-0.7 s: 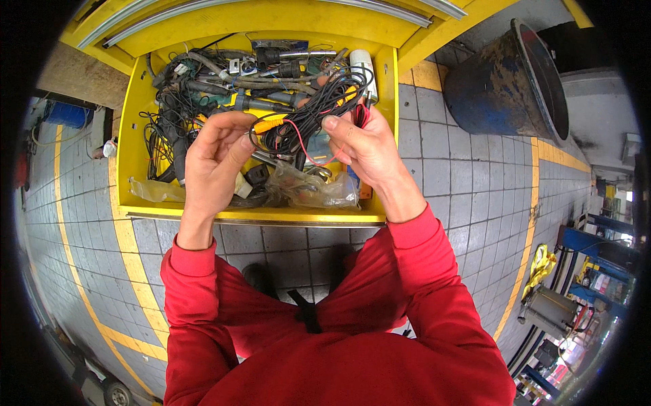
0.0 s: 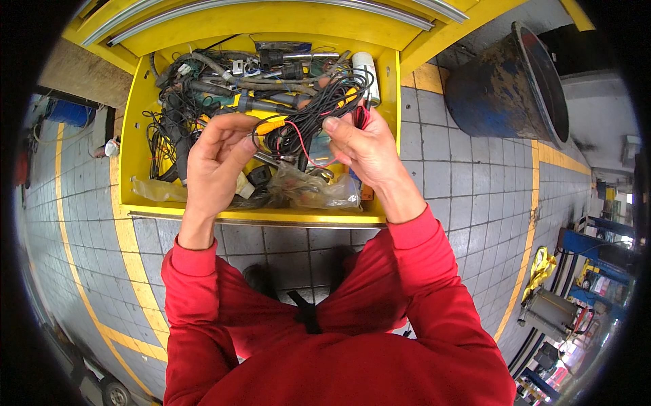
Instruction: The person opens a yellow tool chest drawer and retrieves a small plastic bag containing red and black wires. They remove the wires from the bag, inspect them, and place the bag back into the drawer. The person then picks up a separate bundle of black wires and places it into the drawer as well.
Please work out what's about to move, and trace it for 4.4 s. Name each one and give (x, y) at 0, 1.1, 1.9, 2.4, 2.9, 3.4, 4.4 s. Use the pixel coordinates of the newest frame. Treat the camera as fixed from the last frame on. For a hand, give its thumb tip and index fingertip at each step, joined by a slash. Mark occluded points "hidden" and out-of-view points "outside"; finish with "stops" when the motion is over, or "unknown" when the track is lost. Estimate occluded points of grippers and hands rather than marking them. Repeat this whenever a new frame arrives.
coiled black cable with yellow plugs: (310, 115) (305, 127) (270, 194) (270, 194) (270, 194) hidden hidden
small red and black wire bundle: (361, 116) (342, 117) (297, 136) (285, 158) (271, 254) (265, 196) (257, 129)
loose tangle of black cable: (166, 132) (166, 132) (173, 102) (114, 110) hidden hidden hidden
yellow tool chest drawer: (261, 137) (261, 137) (261, 137) (261, 137) (261, 137) (261, 137) (249, 103)
left hand: (250, 144)/(251, 122) (133, 123)/(133, 112) (199, 121)/(161, 96) (112, 110)/(97, 92) unknown
right hand: (324, 118)/(328, 106) (306, 121)/(314, 108) (286, 151)/(286, 147) (277, 173)/(273, 173) (257, 235)/(243, 243) (265, 161)/(237, 173) (274, 168)/(269, 170)

